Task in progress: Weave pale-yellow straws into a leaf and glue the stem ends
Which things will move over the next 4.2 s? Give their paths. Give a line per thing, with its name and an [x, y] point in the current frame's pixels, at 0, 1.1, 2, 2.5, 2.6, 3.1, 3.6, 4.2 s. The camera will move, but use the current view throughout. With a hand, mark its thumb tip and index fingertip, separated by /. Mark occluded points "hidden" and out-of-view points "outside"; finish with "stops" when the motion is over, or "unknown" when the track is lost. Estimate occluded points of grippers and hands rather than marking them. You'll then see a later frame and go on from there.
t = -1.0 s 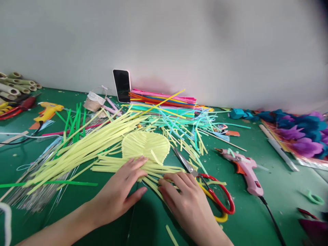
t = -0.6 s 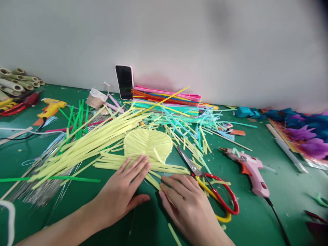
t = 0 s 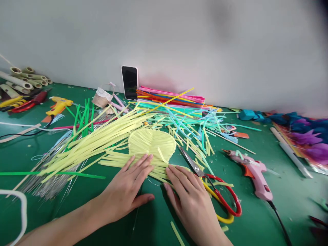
left hand: [152, 194]/[156, 168] [148, 198]/[151, 160] [137, 193]/[144, 165] [137, 191]/[144, 164] [138, 194]/[143, 165] [140, 196]/[147, 168] [140, 201]/[146, 169] [142, 207]/[147, 169]
right hand: [168, 184]/[165, 170] [149, 202]/[169, 166] [153, 175]/[148, 155] [155, 176]/[147, 159] [155, 178]/[147, 161] [151, 184]/[145, 170] [147, 186]/[146, 168] [143, 189]/[146, 169]

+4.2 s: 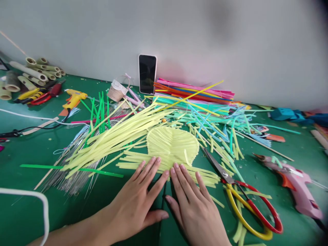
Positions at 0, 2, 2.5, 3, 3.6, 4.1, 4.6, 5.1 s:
scissors with red and yellow handles: [238, 189] [238, 189] [240, 189] [242, 190] [247, 181] stops
left hand: [167, 213]/[171, 172] [123, 141]/[125, 133] [123, 141]/[125, 133] [122, 140]/[123, 139] [119, 137]/[120, 136] [119, 137]/[122, 139] stops

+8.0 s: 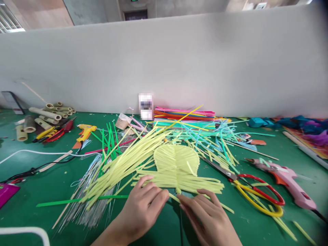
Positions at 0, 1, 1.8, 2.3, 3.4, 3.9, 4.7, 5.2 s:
left hand: [164, 196]/[170, 197] [167, 207]/[168, 214] [161, 195]/[164, 203] [168, 202]/[169, 203] [162, 196]/[164, 200] [163, 195]/[158, 201] [165, 200]/[168, 200] [180, 219]/[183, 212]
right hand: [187, 204]/[178, 199] [189, 204]/[182, 211] [195, 197]/[189, 199] [187, 203]/[181, 206] [186, 205]/[180, 204] [209, 189]/[203, 182] [203, 201]/[201, 204] [184, 194]/[179, 196]

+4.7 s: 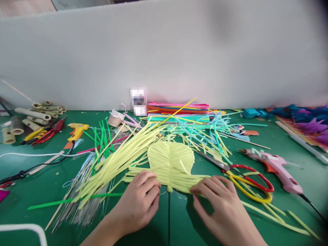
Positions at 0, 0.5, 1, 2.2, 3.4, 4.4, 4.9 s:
left hand: [158, 194]/[162, 194] [173, 211]/[176, 205] [167, 209]/[168, 198] [164, 207]/[168, 211] [165, 203]/[166, 215] [157, 188]/[161, 182] [164, 198]/[170, 192]
right hand: [195, 193]/[194, 196] [177, 188]/[172, 190] [170, 184]/[169, 187] [165, 196]/[165, 178] [167, 177]/[164, 166] [187, 198]/[186, 201] [188, 190]/[188, 198]

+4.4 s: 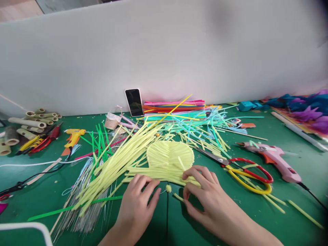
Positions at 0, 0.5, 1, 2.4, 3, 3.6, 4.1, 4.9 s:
left hand: [158, 189]/[161, 183] [164, 198]/[171, 191] [158, 188]/[164, 185] [158, 187]/[159, 186] [152, 182]/[154, 189] [126, 175]/[128, 176] [140, 175]/[144, 167] [145, 180]/[152, 178]
right hand: [187, 196]/[187, 200] [188, 188]/[189, 196] [184, 187]/[184, 193] [174, 192]/[171, 189] [175, 188]/[173, 192] [177, 186]/[177, 189] [190, 181]/[191, 183] [207, 186]/[214, 197]

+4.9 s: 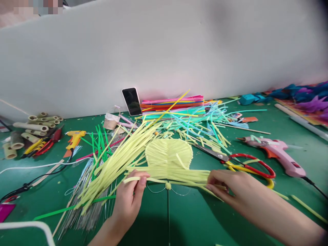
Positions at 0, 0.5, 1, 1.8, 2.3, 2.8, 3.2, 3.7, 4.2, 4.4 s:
pale-yellow woven straw leaf on wire stem: [169, 162] [168, 162] [168, 163] [167, 163] [167, 163] [167, 163] [167, 160] [167, 154] [166, 157] [168, 158]
left hand: [143, 179]/[150, 177] [137, 182]/[142, 175] [147, 188]/[155, 183] [154, 194]/[157, 184] [156, 197]/[162, 198] [140, 176]/[144, 178] [135, 171]/[138, 174] [129, 166]/[130, 166] [131, 170]/[130, 173] [130, 171]/[126, 178]
right hand: [206, 183]/[213, 193] [189, 179]/[185, 180] [184, 179]/[172, 172] [164, 214]/[156, 194] [168, 192]/[162, 193] [187, 160]/[186, 165] [192, 155]/[193, 160] [200, 152]/[201, 158] [210, 181]/[212, 183] [214, 178]/[214, 182]

